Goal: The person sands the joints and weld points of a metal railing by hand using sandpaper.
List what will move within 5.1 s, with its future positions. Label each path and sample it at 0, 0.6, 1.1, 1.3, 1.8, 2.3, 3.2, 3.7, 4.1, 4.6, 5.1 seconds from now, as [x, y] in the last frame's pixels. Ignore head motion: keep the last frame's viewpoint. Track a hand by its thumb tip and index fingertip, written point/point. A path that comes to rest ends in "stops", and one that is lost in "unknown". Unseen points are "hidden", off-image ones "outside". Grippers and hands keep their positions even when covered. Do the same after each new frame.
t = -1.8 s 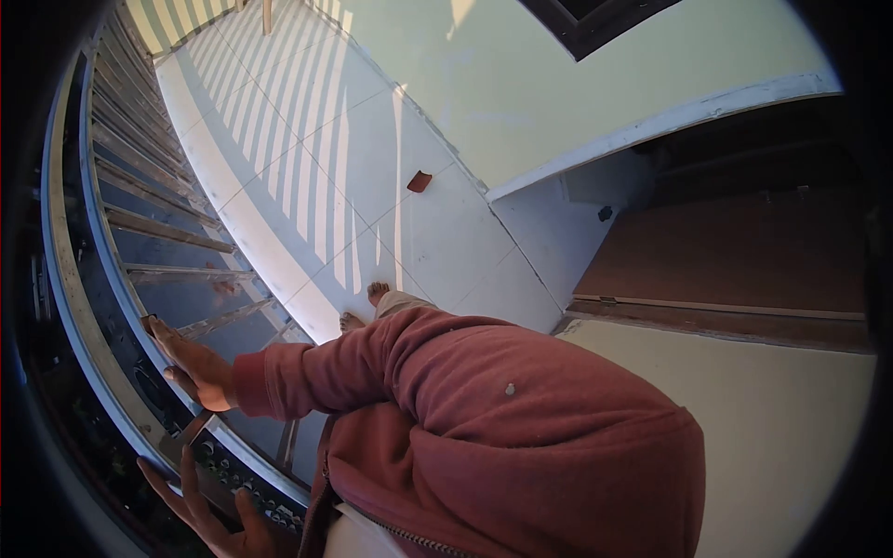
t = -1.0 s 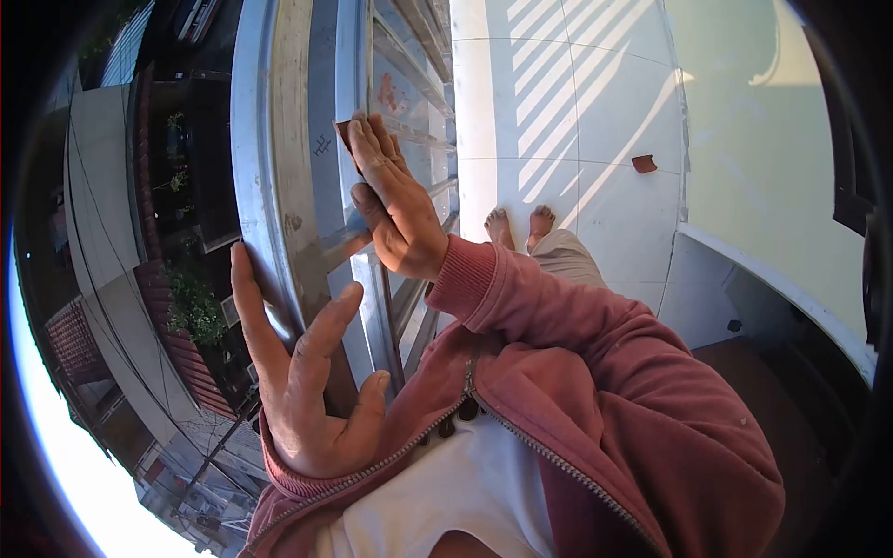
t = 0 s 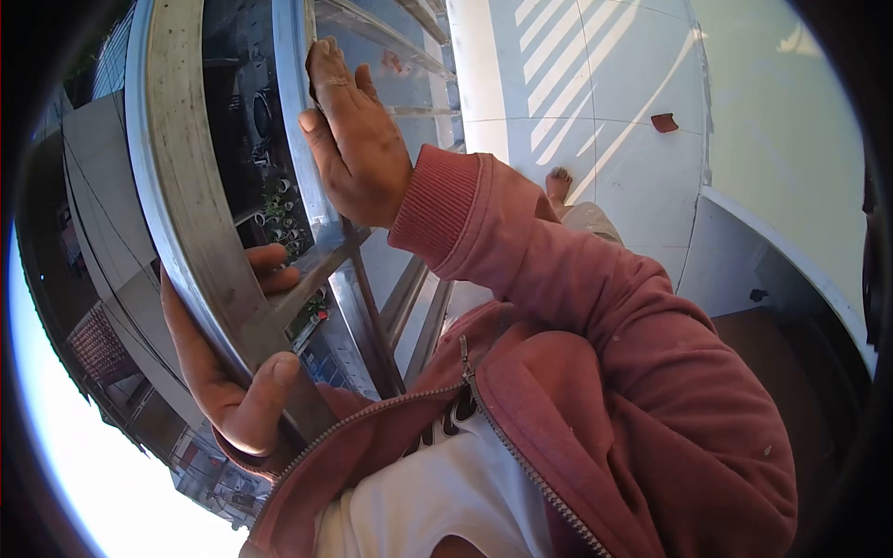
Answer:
reddish-brown sandpaper piece: [313, 67] [299, 101] [307, 157] [302, 165] [275, 75] [300, 105] [304, 53] [304, 113] [316, 109] [298, 81] [471, 183]
left hand: [286, 364]/[185, 242] [286, 364]/[186, 246] [284, 363]/[183, 241] [283, 366]/[180, 243] [284, 369]/[187, 240] [279, 367]/[184, 242] [283, 375]/[188, 249] [283, 368]/[187, 240] [283, 374]/[185, 249] [284, 376]/[186, 251] [198, 234]/[219, 167]
right hand: [311, 140]/[317, 60] [322, 159]/[311, 87] [332, 199]/[315, 125] [332, 203]/[309, 139] [297, 147]/[287, 70] [318, 162]/[315, 94] [310, 120]/[312, 50] [320, 153]/[316, 90] [325, 148]/[323, 84] [319, 144]/[313, 73] [473, 223]/[460, 177]

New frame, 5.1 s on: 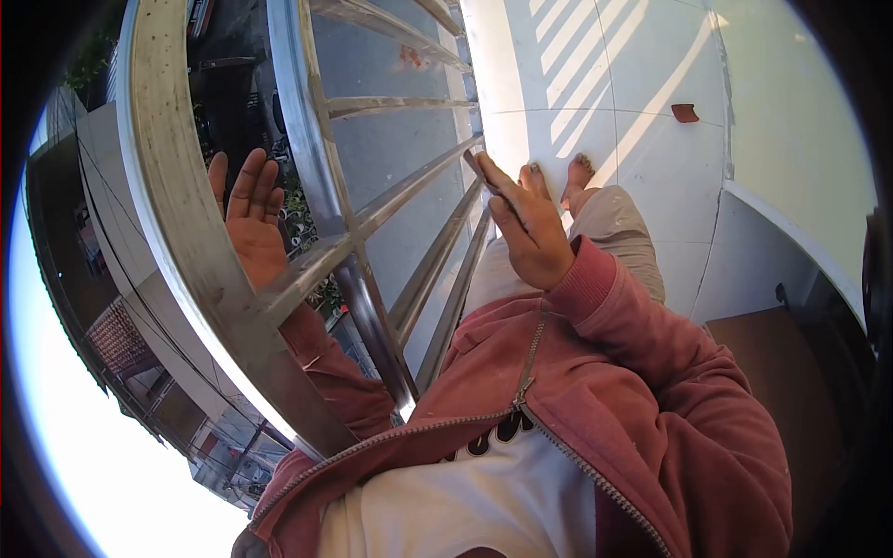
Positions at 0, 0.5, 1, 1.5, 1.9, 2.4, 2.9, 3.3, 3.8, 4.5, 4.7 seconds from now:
reddish-brown sandpaper piece: [481, 173] [561, 195] [378, 110] [353, 107] [370, 137] [367, 145] [367, 141] [355, 94] [362, 135] [350, 84] [439, 179]
left hand: [197, 230]/[222, 163] [329, 104]/[299, 90] [304, 70]/[325, 66] [283, 75]/[319, 65] [289, 73]/[326, 59] [281, 76]/[321, 65] [283, 80]/[322, 58] [275, 80]/[311, 61] [277, 78]/[317, 55] [274, 82]/[308, 59] [287, 78]/[316, 51]
right hand: [484, 214]/[470, 167] [552, 197]/[540, 169] [383, 127]/[376, 97] [340, 125]/[333, 115] [340, 136]/[338, 124] [341, 138]/[340, 134] [339, 131]/[337, 127] [335, 112]/[331, 111] [339, 137]/[337, 133] [331, 116]/[328, 103] [424, 191]/[419, 178]

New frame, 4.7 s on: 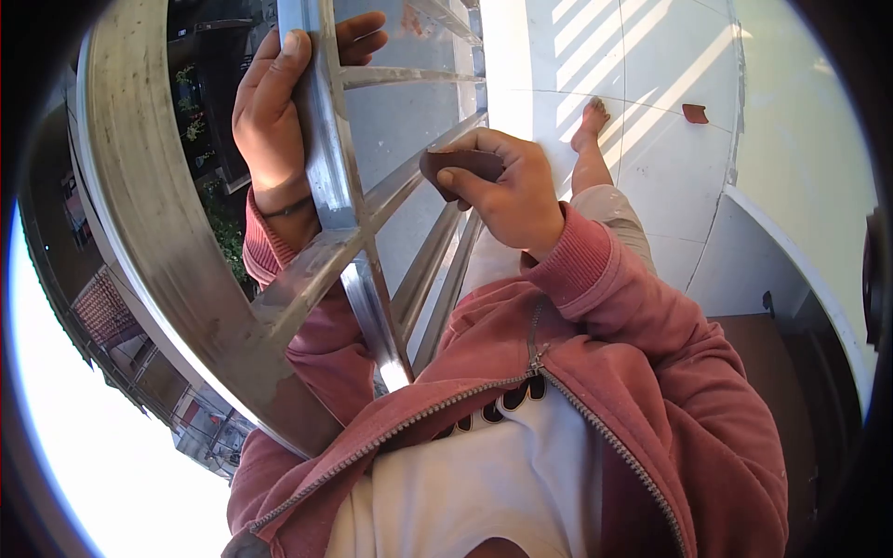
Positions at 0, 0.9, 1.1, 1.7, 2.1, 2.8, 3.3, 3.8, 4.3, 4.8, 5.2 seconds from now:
reddish-brown sandpaper piece: [460, 167] [475, 76] [215, 2] hidden hidden hidden hidden hidden outside [310, 7] [503, 57]
left hand: [295, 40]/[333, 10] [352, 120]/[373, 18] [250, 16]/outside outside outside outside outside outside outside [322, 22]/outside [361, 52]/outside
right hand: [442, 179]/[437, 165] [467, 113]/[482, 44] [398, 5]/outside [345, 122]/[353, 98] [348, 120]/[353, 81] [353, 120]/[359, 82] [349, 122]/[359, 83] [348, 120]/[361, 84] [348, 119]/[359, 89] outside [488, 51]/[486, 51]

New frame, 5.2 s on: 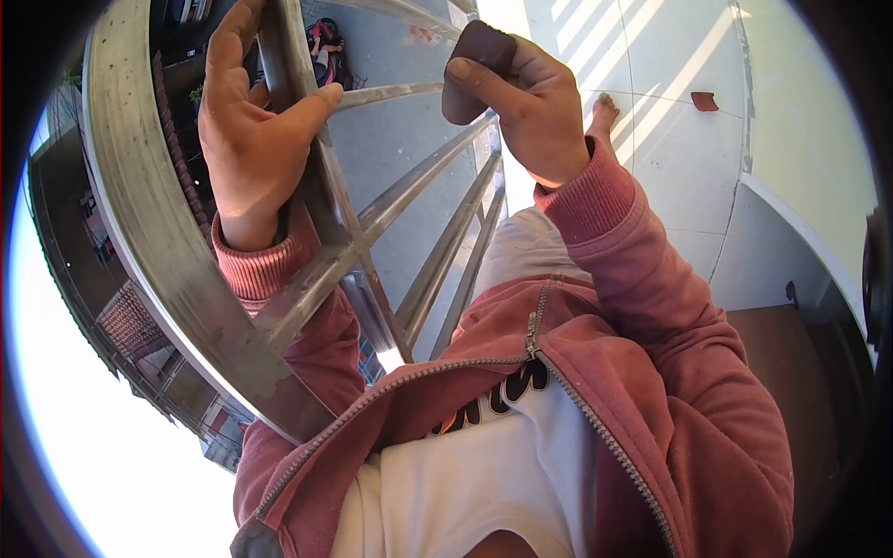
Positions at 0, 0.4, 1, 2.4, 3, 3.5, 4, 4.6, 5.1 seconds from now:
reddish-brown sandpaper piece: [476, 67] [436, 81] [359, 88] [353, 90] [336, 89] [320, 93] [310, 94] [343, 104] [336, 131]
left hand: [338, 82]/outside [344, 166]/[264, 40] [355, 165]/[289, 70] [350, 163]/[298, 70] [354, 163]/[290, 68] [351, 157]/[288, 64] [353, 156]/[295, 62] [369, 164]/[291, 72] [304, 198]/[284, 70]
right hand: [459, 64]/[460, 63] [426, 95]/[429, 80] [363, 109]/[363, 105] [338, 98]/[333, 95] [358, 97]/[349, 90] [352, 94]/[347, 88] [345, 94]/[331, 96] [330, 106]/[337, 98] [329, 134]/[336, 126]

